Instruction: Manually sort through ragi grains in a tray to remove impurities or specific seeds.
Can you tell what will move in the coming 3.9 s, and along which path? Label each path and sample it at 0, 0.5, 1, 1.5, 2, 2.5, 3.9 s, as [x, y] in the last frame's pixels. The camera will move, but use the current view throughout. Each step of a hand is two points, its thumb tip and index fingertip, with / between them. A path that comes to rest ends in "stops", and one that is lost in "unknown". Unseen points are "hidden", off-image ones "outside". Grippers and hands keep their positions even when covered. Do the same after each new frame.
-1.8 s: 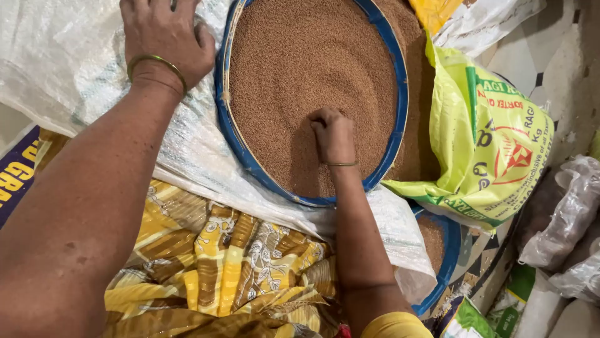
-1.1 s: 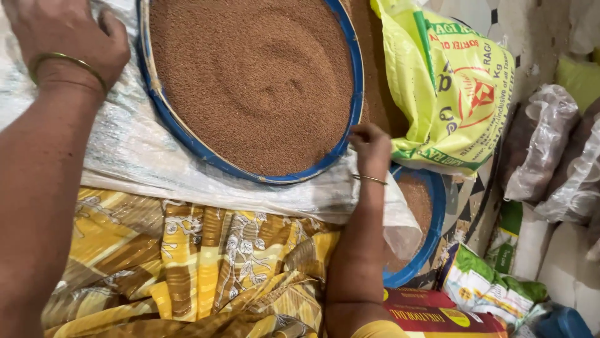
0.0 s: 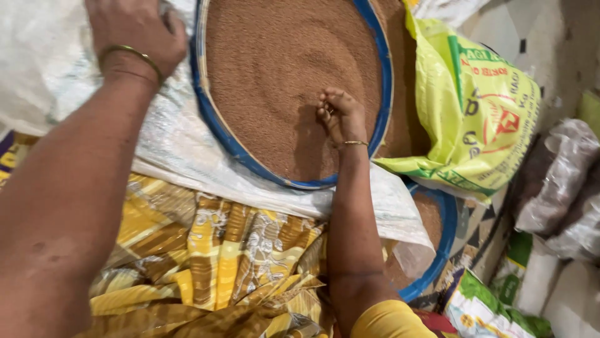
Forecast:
left hand: [168, 10]/[150, 19] [171, 10]/[156, 18] [167, 13]/[157, 17] [171, 8]/[157, 15] [167, 5]/[157, 12] [166, 4]/[149, 11] [170, 13]/outside
right hand: [331, 94]/[329, 90] [308, 108]/[307, 108] [291, 90]/[290, 87] [321, 93]/[321, 87] [321, 97]/[321, 99] [294, 102]/[292, 102] [317, 117]/[337, 110]

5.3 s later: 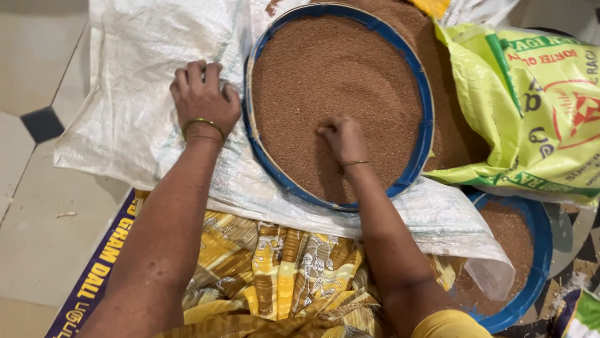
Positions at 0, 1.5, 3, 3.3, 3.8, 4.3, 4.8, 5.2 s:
left hand: [225, 88]/[216, 69] [229, 85]/[219, 67] [230, 87]/[224, 69] [229, 88]/[226, 69] [231, 86]/[223, 69] [232, 89]/[221, 71] [244, 89]/[238, 73] [245, 93]/[240, 73]
right hand: [319, 130]/[321, 125] [323, 158]/[321, 160] [367, 178]/[364, 175] [355, 195]/[355, 190] [369, 133]/[366, 128] [304, 112]/[303, 110] [512, 207]/[527, 203] [322, 169]/[301, 165]

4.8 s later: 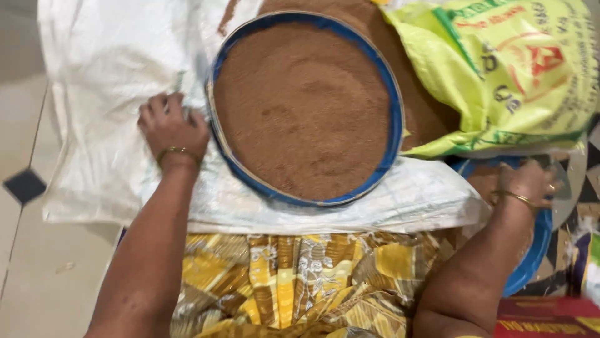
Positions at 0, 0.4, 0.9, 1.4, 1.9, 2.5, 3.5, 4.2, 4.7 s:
right hand: [500, 162]/[516, 155] [291, 170]/[271, 171] [353, 94]/[363, 84] [230, 112]/[228, 85] [257, 148]/[253, 145] [277, 140]/[278, 145] [281, 127]/[280, 130] [277, 97]/[275, 96] [296, 92]/[294, 96]

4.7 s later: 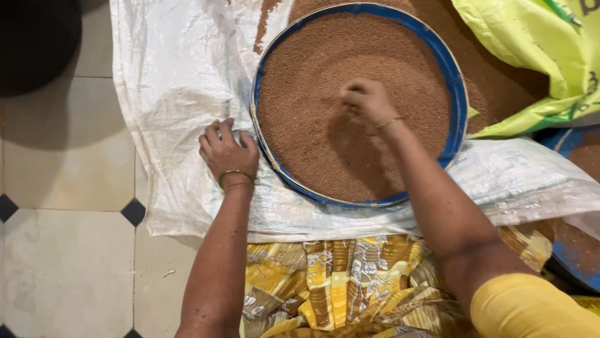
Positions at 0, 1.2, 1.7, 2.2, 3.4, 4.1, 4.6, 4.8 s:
round blue sieve of ragi grains: [359, 104] [359, 104] [359, 104] [366, 113] [426, 125] [353, 121] [342, 137] [437, 127]
left hand: [242, 135]/[231, 121] [241, 134]/[231, 122] [241, 133]/[232, 120] [266, 125]/[267, 103] [286, 81]/[282, 98] [246, 60]/[241, 86] [244, 76]/[243, 90] [290, 105]/[290, 110]
right hand: [341, 93]/[340, 96] [359, 116]/[359, 114] [591, 114]/outside [446, 101]/[459, 82] [557, 96]/[544, 93] [460, 130]/[454, 127] [451, 141]/[439, 135] [573, 110]/[558, 114]

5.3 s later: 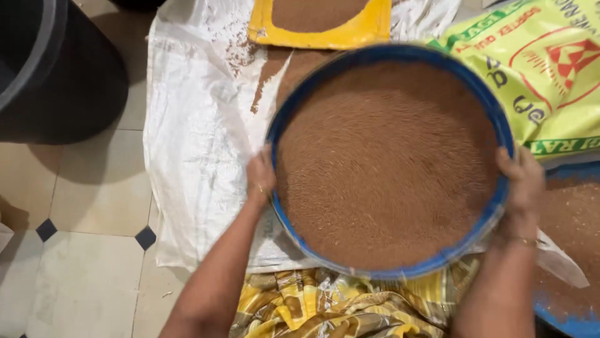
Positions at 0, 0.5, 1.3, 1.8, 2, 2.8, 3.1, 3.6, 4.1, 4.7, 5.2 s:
round blue sieve of ragi grains: [389, 160] [378, 144] [378, 192] [393, 166] [304, 183] [349, 136] [389, 185] [395, 170] [390, 171] [326, 182] [326, 165]
left hand: [265, 146]/[266, 154] [262, 131]/[264, 143] [257, 173]/[260, 181] [265, 157]/[268, 169] [223, 142]/[222, 148] [241, 125]/[242, 134] [261, 173]/[268, 179] [264, 162]/[267, 173] [263, 158]/[265, 170] [244, 158]/[241, 168] [328, 141]/[334, 137]
right hand: [498, 151]/[497, 155] [487, 154]/[489, 163] [484, 190]/[479, 181] [492, 153]/[477, 148] [403, 184]/[395, 182] [448, 155]/[445, 153] [477, 176]/[464, 171] [486, 168]/[489, 175] [486, 172]/[482, 177] [406, 169]/[416, 171] [355, 140]/[352, 131]

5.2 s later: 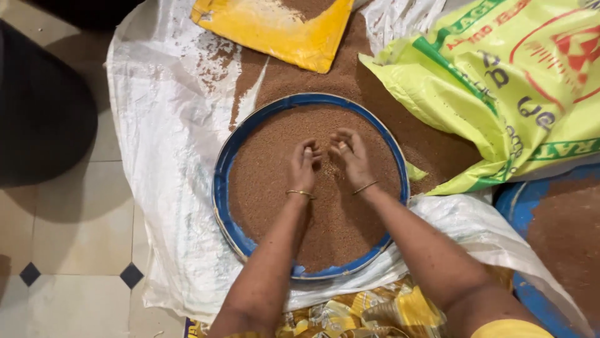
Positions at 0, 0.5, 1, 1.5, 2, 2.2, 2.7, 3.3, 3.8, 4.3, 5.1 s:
handful of ragi grains with husks: hidden hidden [337, 156] [563, 146] hidden hidden hidden hidden hidden hidden hidden
left hand: [312, 148]/[319, 141] [328, 143]/[332, 133] [323, 145]/[325, 135] [551, 112]/[565, 92] [543, 161]/[544, 157] [565, 180]/[568, 179] [527, 245]/[534, 247] [275, 212]/[286, 202] [200, 187]/[177, 176] stops
right hand: [342, 142]/[339, 131] [347, 143]/[346, 132] [353, 140]/[347, 130] outside/[598, 127] [566, 142]/outside [594, 142]/outside outside [514, 192]/[500, 206] [524, 186]/[515, 195] [366, 161]/[364, 156] [329, 163]/[325, 158]

